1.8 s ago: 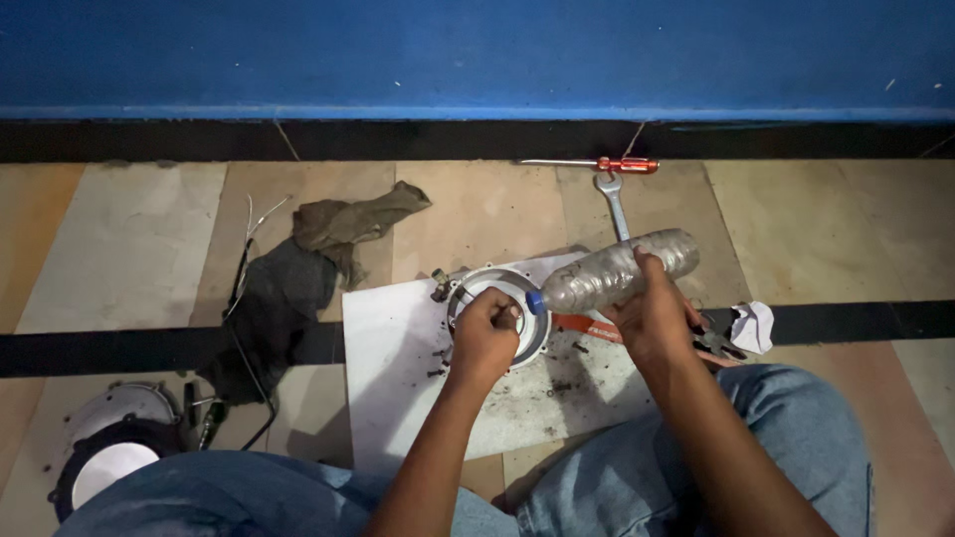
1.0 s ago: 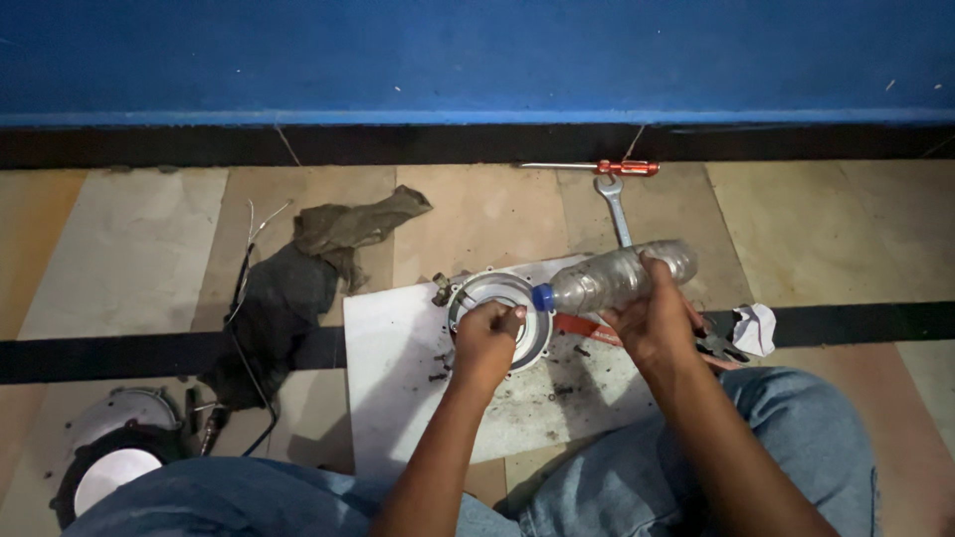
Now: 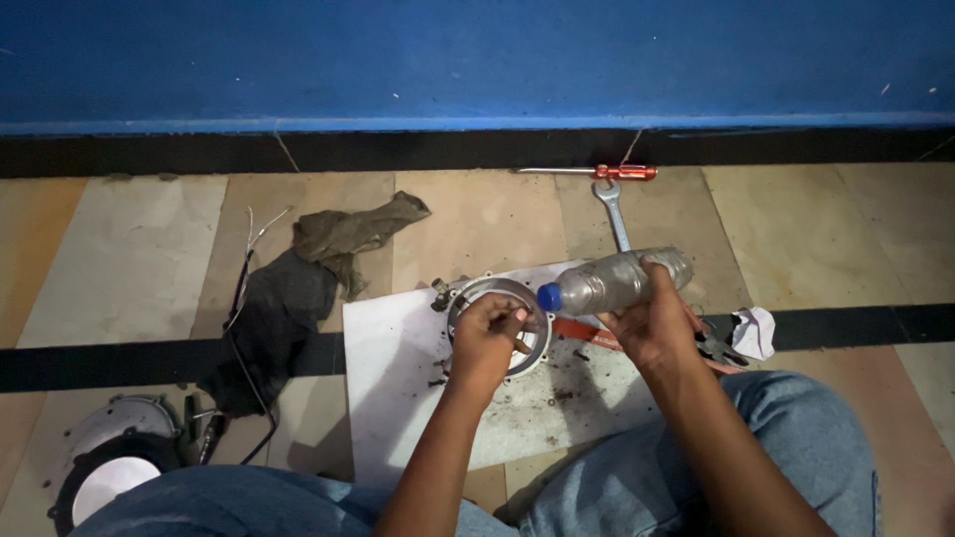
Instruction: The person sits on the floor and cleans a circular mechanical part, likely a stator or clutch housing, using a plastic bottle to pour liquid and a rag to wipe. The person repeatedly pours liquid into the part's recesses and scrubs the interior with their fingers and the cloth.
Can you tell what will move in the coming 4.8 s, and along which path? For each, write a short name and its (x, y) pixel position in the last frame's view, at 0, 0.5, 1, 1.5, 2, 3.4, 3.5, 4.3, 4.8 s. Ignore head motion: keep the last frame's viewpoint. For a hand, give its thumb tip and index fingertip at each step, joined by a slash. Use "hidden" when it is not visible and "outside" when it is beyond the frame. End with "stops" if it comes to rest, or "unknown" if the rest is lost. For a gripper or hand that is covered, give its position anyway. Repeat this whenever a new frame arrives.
left hand: (524, 312)/(526, 309) (466, 295)/(458, 302) (489, 295)/(490, 309) (524, 315)/(522, 308) (524, 322)/(528, 316) (509, 307)/(516, 314) (515, 315)/(519, 317) (498, 310)/(505, 326) (508, 303)/(515, 315)
right hand: (644, 262)/(627, 261) (644, 260)/(628, 258) (641, 261)/(625, 259) (641, 261)/(622, 257) (641, 256)/(648, 251) (643, 263)/(627, 259) stops

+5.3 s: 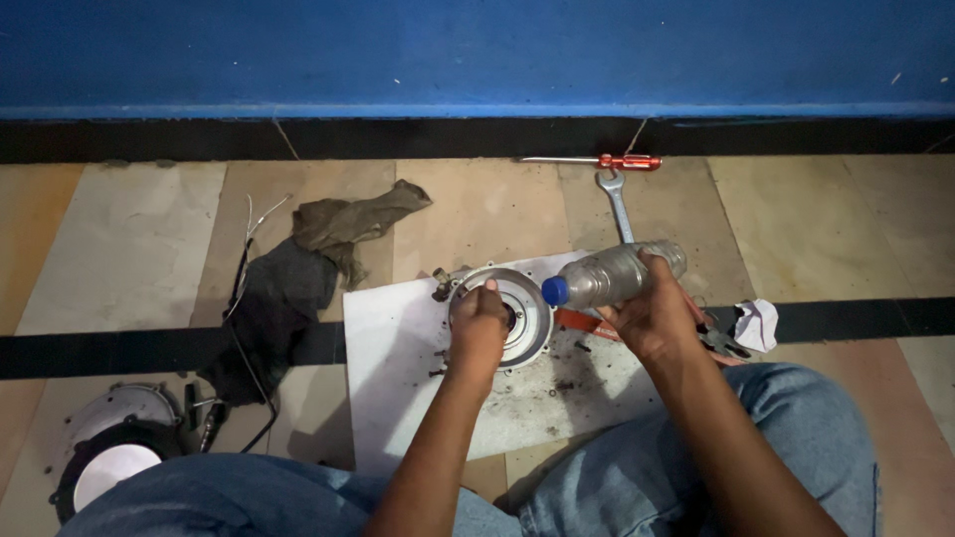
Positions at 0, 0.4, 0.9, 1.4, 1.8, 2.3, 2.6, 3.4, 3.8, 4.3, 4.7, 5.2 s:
clear plastic bottle with blue cap: (616, 274) (614, 275) (615, 273) (619, 274) (618, 274) (617, 273) (619, 273) (616, 275) (619, 272) (619, 266) (623, 269) (624, 254)
small metal bolt: hidden (499, 301) (517, 303) (531, 315) (531, 306) (532, 306) (529, 308) (524, 315) (522, 319) (521, 321) (524, 322) (502, 309)
left hand: (492, 279)/(503, 313) (502, 293)/(509, 289) (520, 296)/(523, 304) (535, 310)/(538, 308) (529, 299)/(532, 306) (532, 303)/(537, 303) (529, 304)/(537, 294) (517, 310)/(523, 324) (526, 313)/(526, 321) (522, 329)/(539, 329) (528, 318)/(535, 325) (505, 311)/(524, 299)
right hand: (644, 254)/(627, 254) (642, 256)/(624, 254) (645, 256)/(627, 259) (648, 255)/(630, 255) (645, 254)/(627, 252) (647, 255)/(629, 254) (646, 254)/(627, 255) (643, 253)/(627, 250) (640, 249)/(626, 250) (639, 246)/(651, 240) (648, 249)/(634, 244) (659, 234)/(629, 234)

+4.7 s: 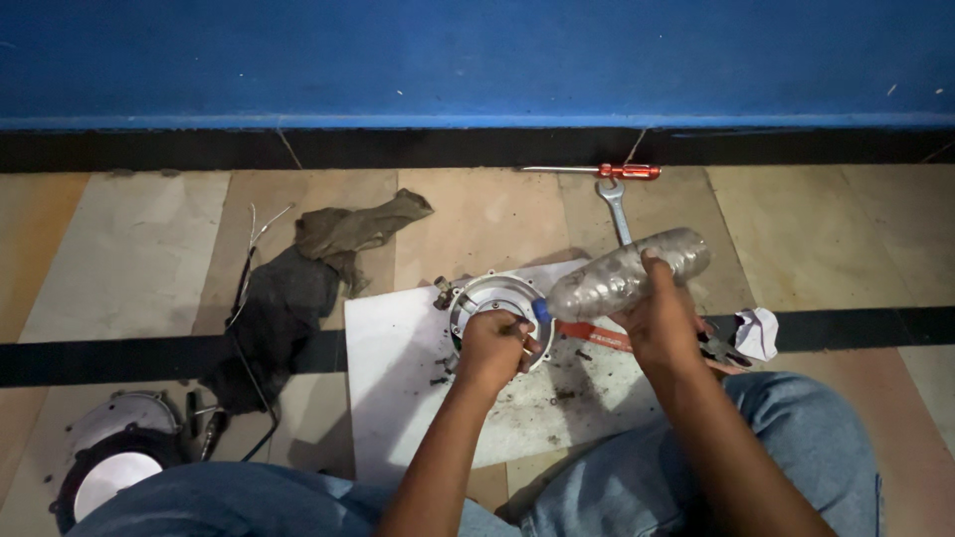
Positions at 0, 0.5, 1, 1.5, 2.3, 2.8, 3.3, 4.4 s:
clear plastic bottle with blue cap: (624, 276) (625, 260) (663, 231) (657, 203) (708, 243) (708, 243) (731, 212) (584, 175)
small metal bolt: (525, 328) (503, 315) (481, 303) (475, 305) (484, 296) (481, 291) hidden hidden
left hand: (529, 324)/(536, 332) (506, 317)/(524, 305) (484, 297)/(491, 303) (483, 298)/(487, 307) (497, 285)/(496, 292) (492, 288)/(497, 290) (492, 296)/(499, 298) (501, 314)/(507, 311)
right hand: (649, 256)/(635, 251) (660, 240)/(630, 241) (687, 204)/(647, 214) (675, 192)/(634, 202) (501, 408)/(485, 428) (518, 526)/outside (665, 223)/(679, 196) (574, 230)/(548, 211)

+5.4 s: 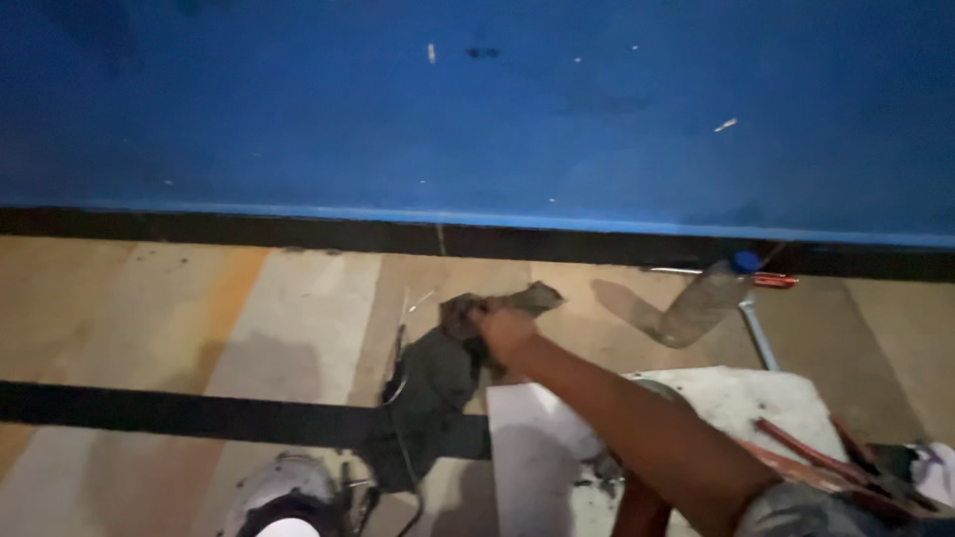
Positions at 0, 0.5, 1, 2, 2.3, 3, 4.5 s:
olive-brown rag: (495, 310) (693, 346) outside (749, 406) (751, 409) (739, 409) (730, 402)
small metal bolt: hidden hidden (695, 397) hidden hidden hidden (678, 382)
left hand: (654, 411)/(656, 404) (663, 397)/(664, 379) (691, 392)/(703, 385) (692, 408)/(688, 370) (705, 423)/(725, 369) (688, 418)/(687, 353) (678, 381)/(672, 372)
right hand: (489, 332)/(470, 308) (758, 280)/(737, 277) outside (721, 427)/(722, 404) (729, 414)/(728, 399) (718, 414)/(716, 398) (702, 385)/(713, 385)

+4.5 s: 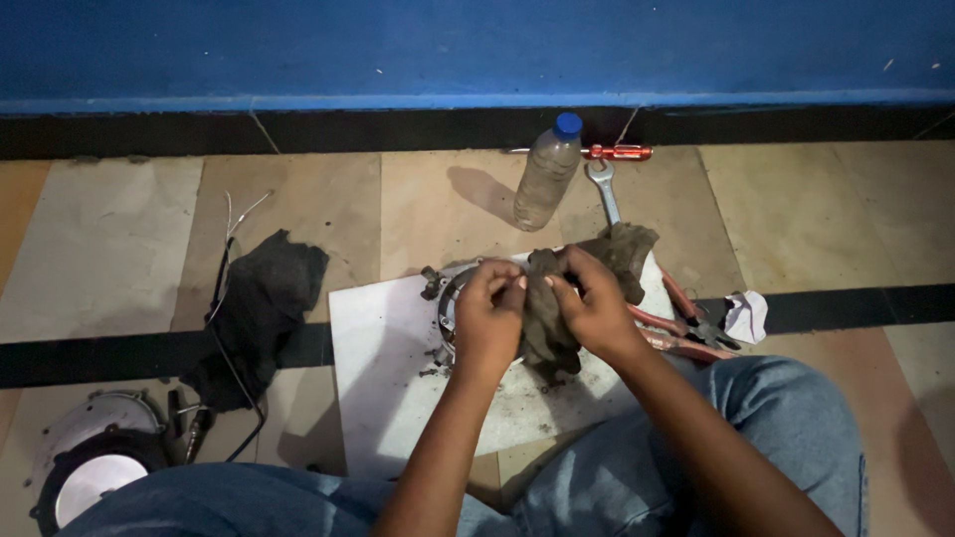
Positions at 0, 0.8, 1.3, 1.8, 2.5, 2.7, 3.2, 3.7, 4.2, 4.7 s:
olive-brown rag: (575, 294) (568, 297) (575, 293) (569, 292) (581, 305) (586, 314) (594, 320) (569, 305) (547, 295) (571, 294)
small metal bolt: (524, 279) (525, 284) hidden hidden (465, 222) (472, 241) hidden hidden hidden (103, 496)
left hand: (523, 278)/(518, 269) (531, 292)/(533, 280) (533, 295)/(531, 279) (524, 290)/(519, 279) (447, 234)/(456, 233) (467, 243)/(466, 239) (391, 250)/(401, 250) (162, 346)/(169, 340) (179, 332)/(179, 337) (44, 280)/(58, 270)
right hand: (548, 280)/(559, 278) (557, 275)/(571, 294) (564, 276)/(551, 296) (556, 290)/(545, 276) (572, 276)/(558, 266) (576, 278)/(561, 268) (578, 276)/(566, 271) (572, 281)/(563, 275) (561, 290)/(552, 284) (618, 260)/(603, 257)

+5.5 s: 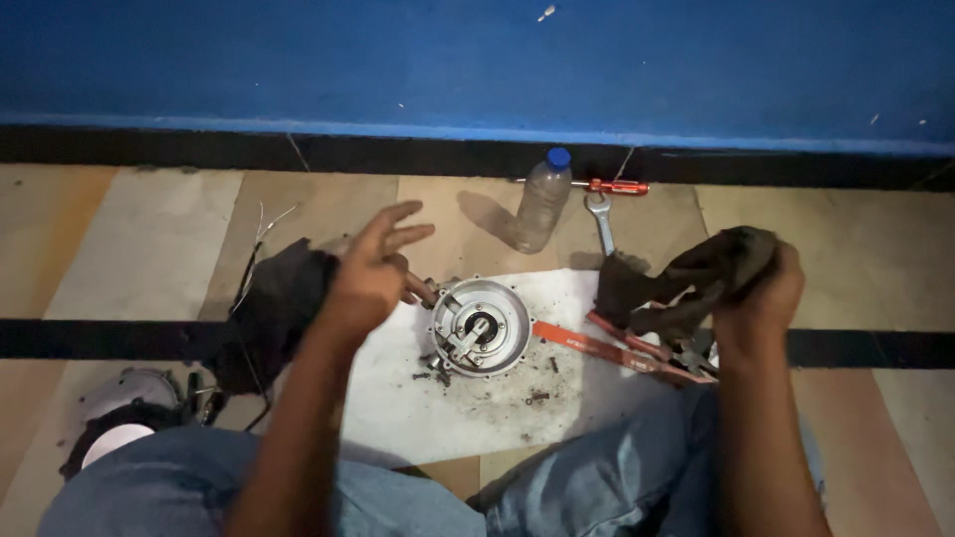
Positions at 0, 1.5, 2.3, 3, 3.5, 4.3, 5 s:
olive-brown rag: (694, 282) (622, 266) stops
small dark bolt: (539, 395) (544, 399) (594, 309) (557, 304) (539, 299) (528, 294) (529, 291)
small metal washer: (528, 401) hidden (545, 400) (542, 329) (531, 296) (524, 289) (525, 289)
left hand: (400, 281)/(418, 206) (428, 266)/(433, 243) (526, 419)/(529, 416) (546, 334)/(545, 331) (528, 300)/(529, 299) (521, 292)/(522, 295) (528, 300)/(529, 305)
right hand: (777, 242)/(739, 233) (554, 412)/(558, 394) (594, 320)/(602, 318) (568, 312)/(565, 316) (551, 308)/(544, 319) (534, 309)/(531, 312) (536, 303)/(541, 302)

